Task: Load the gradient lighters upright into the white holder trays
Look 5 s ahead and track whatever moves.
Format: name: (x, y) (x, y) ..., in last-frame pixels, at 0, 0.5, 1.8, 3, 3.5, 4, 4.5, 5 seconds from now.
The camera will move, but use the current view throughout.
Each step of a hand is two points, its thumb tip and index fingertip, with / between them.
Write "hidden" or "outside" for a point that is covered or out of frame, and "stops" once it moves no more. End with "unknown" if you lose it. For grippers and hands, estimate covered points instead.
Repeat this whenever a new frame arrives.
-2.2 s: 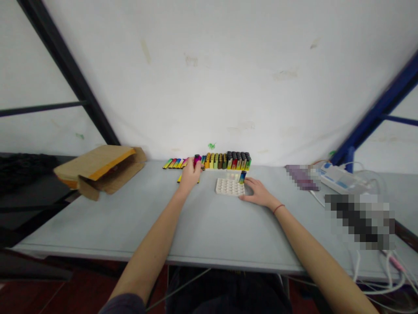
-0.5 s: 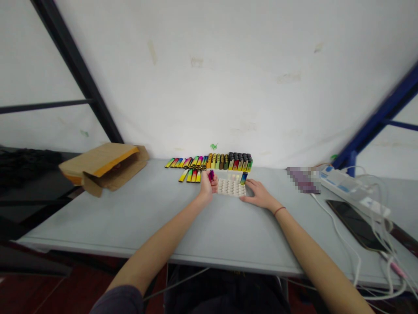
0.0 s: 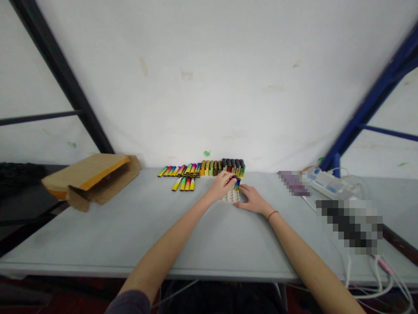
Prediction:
silver-yellow gradient lighter: (193, 184) (193, 184) (207, 178) (215, 184) (215, 184) (216, 184) (232, 185) (236, 190)
left hand: (235, 179)/(235, 181) (238, 187)/(240, 182) (207, 172)/(210, 175) (215, 174)/(218, 181) (214, 175)/(218, 181) (215, 172)/(218, 179) (236, 187)/(237, 184) (239, 189)/(241, 186)

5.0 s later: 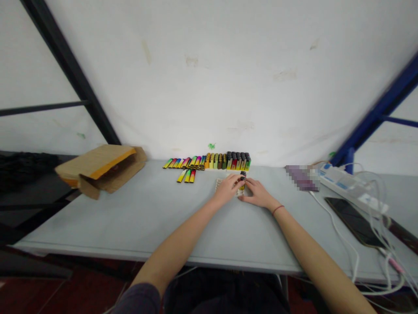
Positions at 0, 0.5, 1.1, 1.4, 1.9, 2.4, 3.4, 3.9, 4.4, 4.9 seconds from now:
red-yellow gradient lighter: (193, 176) (193, 176) (193, 176) (198, 173) (205, 169) (216, 175) (212, 170) (211, 170) (223, 171) (241, 184)
left hand: (244, 182)/(246, 179) (243, 181)/(245, 176) (231, 175)/(231, 170) (200, 173)/(197, 174) (211, 169)/(210, 166) (219, 161)/(219, 165) (212, 160)/(214, 168) (211, 162)/(213, 167) (231, 169)/(229, 169) (245, 188)/(249, 182)

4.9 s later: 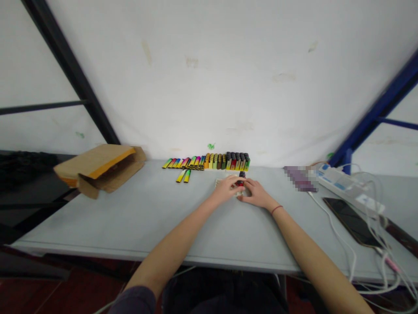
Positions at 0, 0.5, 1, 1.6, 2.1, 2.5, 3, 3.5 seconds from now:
green-yellow gradient lighter: (187, 176) (187, 176) (187, 176) (204, 175) (213, 175) (215, 175) stops
left hand: (245, 188)/(248, 182) (244, 188)/(244, 183) (207, 168)/(208, 166) (204, 178)/(204, 175) (217, 164)/(218, 168) stops

